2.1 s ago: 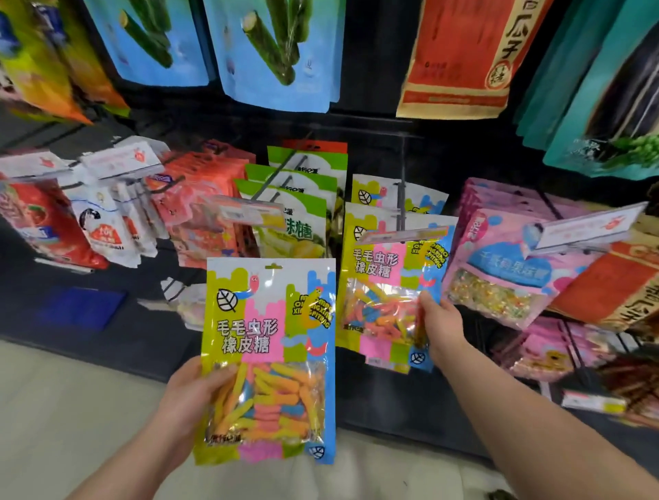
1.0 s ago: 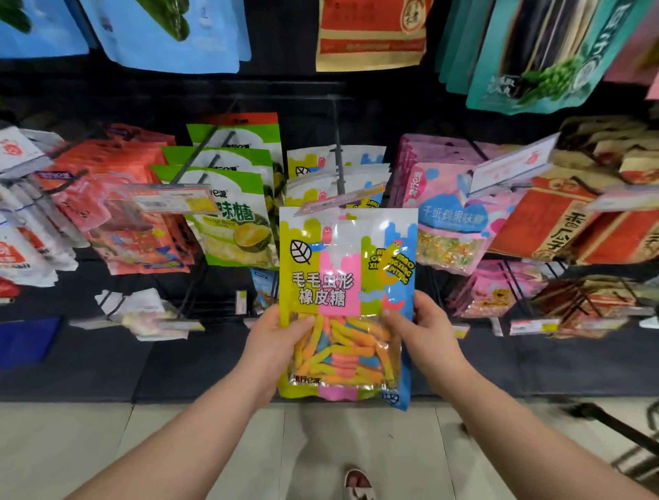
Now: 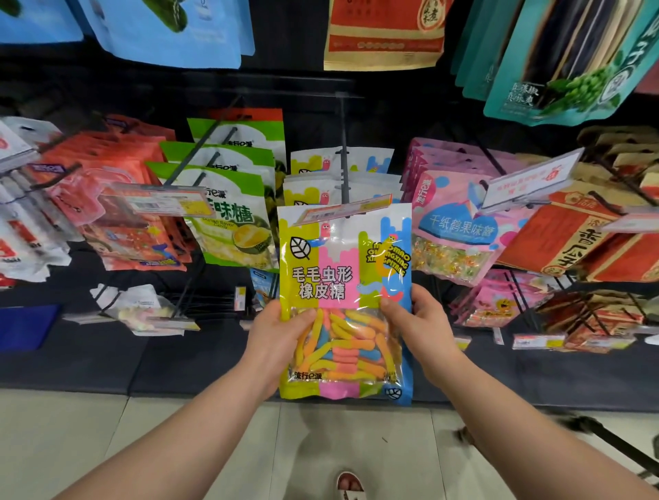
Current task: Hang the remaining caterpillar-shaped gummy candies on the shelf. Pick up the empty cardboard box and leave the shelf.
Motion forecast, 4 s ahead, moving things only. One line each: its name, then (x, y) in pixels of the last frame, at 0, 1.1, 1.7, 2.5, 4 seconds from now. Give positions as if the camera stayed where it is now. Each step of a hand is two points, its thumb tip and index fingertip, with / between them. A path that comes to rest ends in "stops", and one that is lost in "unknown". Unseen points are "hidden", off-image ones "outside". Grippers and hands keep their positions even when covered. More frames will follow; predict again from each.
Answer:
colorful bag of caterpillar gummies: (345, 302) (343, 228) (339, 234) hidden hidden
left hand: (311, 310)/(310, 302) (322, 246)/(309, 241) (350, 307)/(333, 246) outside outside
right hand: (380, 296)/(383, 289) (369, 239)/(378, 241) (422, 320)/(439, 268) outside unknown

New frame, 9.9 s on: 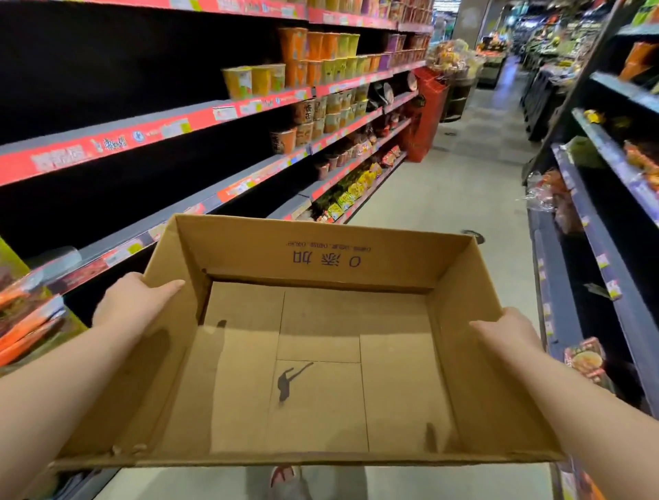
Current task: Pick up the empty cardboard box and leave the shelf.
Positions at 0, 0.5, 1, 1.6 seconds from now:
empty open cardboard box: (317, 345) (330, 284) (340, 314) (339, 346)
left hand: (183, 274)/(153, 285) (259, 238)/(240, 239) (283, 287)/(271, 286) (289, 331)/(280, 328)
right hand: (469, 320)/(494, 316) (430, 286)/(454, 287) (412, 318)/(425, 322) (398, 355)/(405, 356)

